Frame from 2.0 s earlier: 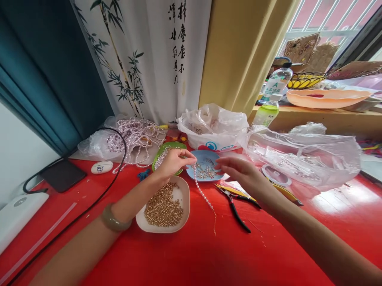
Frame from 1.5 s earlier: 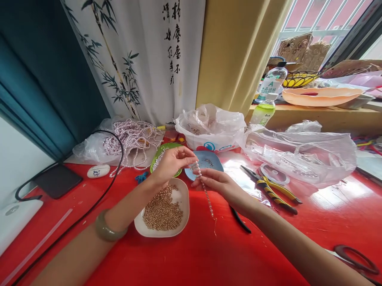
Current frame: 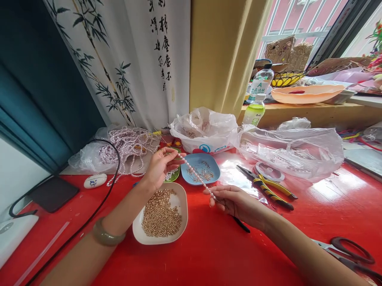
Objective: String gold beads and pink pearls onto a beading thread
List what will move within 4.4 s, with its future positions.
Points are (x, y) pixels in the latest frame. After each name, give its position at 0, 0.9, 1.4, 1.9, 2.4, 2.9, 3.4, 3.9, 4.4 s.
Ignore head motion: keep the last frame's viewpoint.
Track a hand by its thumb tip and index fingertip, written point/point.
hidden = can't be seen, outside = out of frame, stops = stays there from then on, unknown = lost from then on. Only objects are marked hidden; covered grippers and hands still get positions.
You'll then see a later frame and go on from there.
right hand: (213, 192)/(205, 191) (212, 187)/(208, 194) (215, 190)/(210, 195) (215, 191)/(210, 196) (213, 192)/(208, 197) (215, 193)/(209, 198) (214, 194)/(208, 197) (210, 195)/(208, 202) (213, 192)/(213, 202)

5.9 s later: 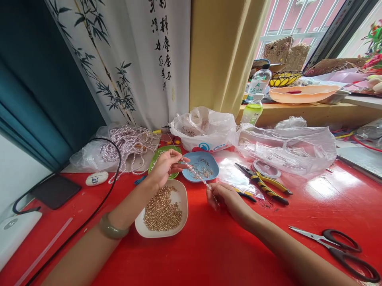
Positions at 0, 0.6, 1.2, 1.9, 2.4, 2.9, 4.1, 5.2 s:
pink pearl and gold bead strand: (204, 181) (203, 182) (204, 187) (209, 192) (211, 195) (212, 197) (223, 210) (227, 215)
left hand: (181, 156)/(178, 156) (182, 157)/(179, 157) (184, 159)/(181, 159) (188, 163)/(184, 164) (190, 164)/(186, 165) (193, 165)/(188, 166) (198, 171)/(194, 171) (203, 172)/(197, 174)
right hand: (213, 192)/(212, 200) (212, 189)/(213, 199) (208, 189)/(208, 198) (209, 191)/(210, 198) (210, 192)/(210, 199) (211, 192)/(210, 199) (209, 190)/(208, 198) (205, 186)/(206, 200)

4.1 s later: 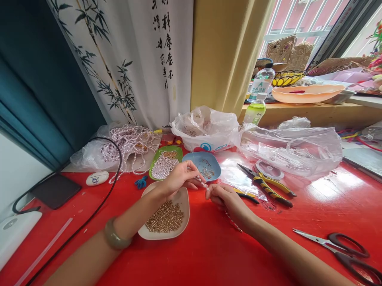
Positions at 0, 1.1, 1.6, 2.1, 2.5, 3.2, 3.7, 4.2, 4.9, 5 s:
pink pearl and gold bead strand: (226, 212) (230, 217) (231, 219) (226, 216) (231, 222) (222, 218) (220, 213) (222, 211) (228, 214) (228, 215)
left hand: (200, 172)/(195, 172) (205, 173)/(199, 175) (207, 175)/(200, 177) (208, 185)/(205, 185) (211, 193)/(211, 194) (176, 184)/(178, 186) (170, 164)/(173, 164) (178, 167)/(180, 167) (195, 176)/(194, 173) (196, 177)/(194, 174)
right hand: (211, 191)/(210, 200) (207, 187)/(208, 202) (204, 185)/(207, 206) (210, 181)/(206, 193) (209, 184)/(206, 188) (202, 188)/(203, 194) (196, 170)/(198, 173) (200, 169)/(201, 174) (204, 187)/(205, 191) (204, 187)/(205, 191)

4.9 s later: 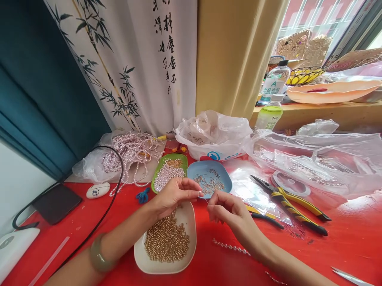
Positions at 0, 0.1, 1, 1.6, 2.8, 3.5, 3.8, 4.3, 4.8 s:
pink pearl and gold bead strand: (246, 252) (246, 252) (245, 252) (242, 251) (223, 248) (221, 249) (224, 251) (220, 254) (219, 254)
single pink pearl: (201, 194) (201, 194) (202, 196) (202, 201) (197, 208) (196, 209) (196, 208) (190, 218) (188, 219)
left hand: (202, 194)/(200, 190) (203, 195)/(201, 191) (203, 197)/(202, 193) (200, 191)/(201, 185) (177, 210)/(182, 215) (172, 218)/(172, 225) (176, 209)/(179, 211) (184, 208)/(182, 205) (188, 209)/(186, 208)
right hand: (213, 209)/(214, 215) (212, 209)/(214, 216) (212, 210)/(215, 217) (204, 203)/(205, 214) (197, 210)/(197, 219) (195, 212)/(196, 220) (194, 212)/(195, 221) (187, 220)/(191, 229) (185, 221)/(191, 231)

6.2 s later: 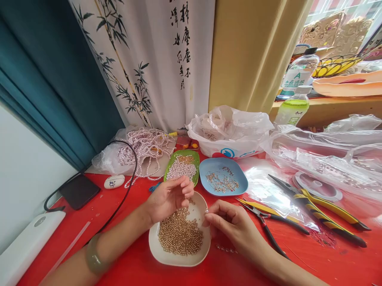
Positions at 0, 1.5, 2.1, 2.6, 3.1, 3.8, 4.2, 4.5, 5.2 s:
pink pearl and gold bead strand: (235, 251) (238, 253) (258, 257) (263, 259) (264, 260) (258, 258) (260, 259) (254, 254) (255, 255)
left hand: (187, 177)/(181, 187) (210, 208)/(207, 206) (209, 202)/(201, 206) (210, 204)/(204, 208) (210, 205)/(204, 208) (209, 200)/(205, 203) (203, 191)/(200, 195) (210, 202)/(210, 195) (213, 212)/(214, 210)
right hand: (204, 213)/(206, 224) (205, 211)/(208, 222) (234, 178)/(245, 195) (235, 180)/(248, 196) (234, 181)/(247, 197) (215, 192)/(211, 195) (207, 206)/(211, 215) (210, 200)/(214, 209) (218, 195)/(217, 202)

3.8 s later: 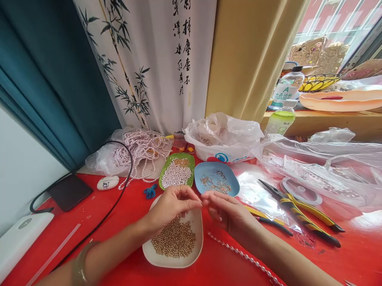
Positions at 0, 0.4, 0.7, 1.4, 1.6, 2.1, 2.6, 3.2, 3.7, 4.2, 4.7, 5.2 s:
pink pearl and gold bead strand: (246, 257) (247, 257) (243, 254) (243, 254) (242, 254) (242, 254) (215, 189) (206, 172) stops
left hand: (203, 202)/(199, 205) (198, 193)/(194, 197) (204, 205)/(204, 197) (206, 214)/(207, 212) (202, 211)/(207, 209) (206, 209)/(208, 209) (204, 157)/(201, 158) (187, 141)/(186, 140) stops
right hand: (209, 195)/(205, 197) (201, 207)/(204, 217) (204, 202)/(208, 211) (211, 197)/(210, 204) (212, 195)/(210, 200) (213, 193)/(210, 195) (216, 189)/(207, 192) (217, 187)/(210, 187) (216, 191)/(213, 194) (224, 199)/(213, 197) (221, 194)/(212, 198) (225, 196)/(223, 204)

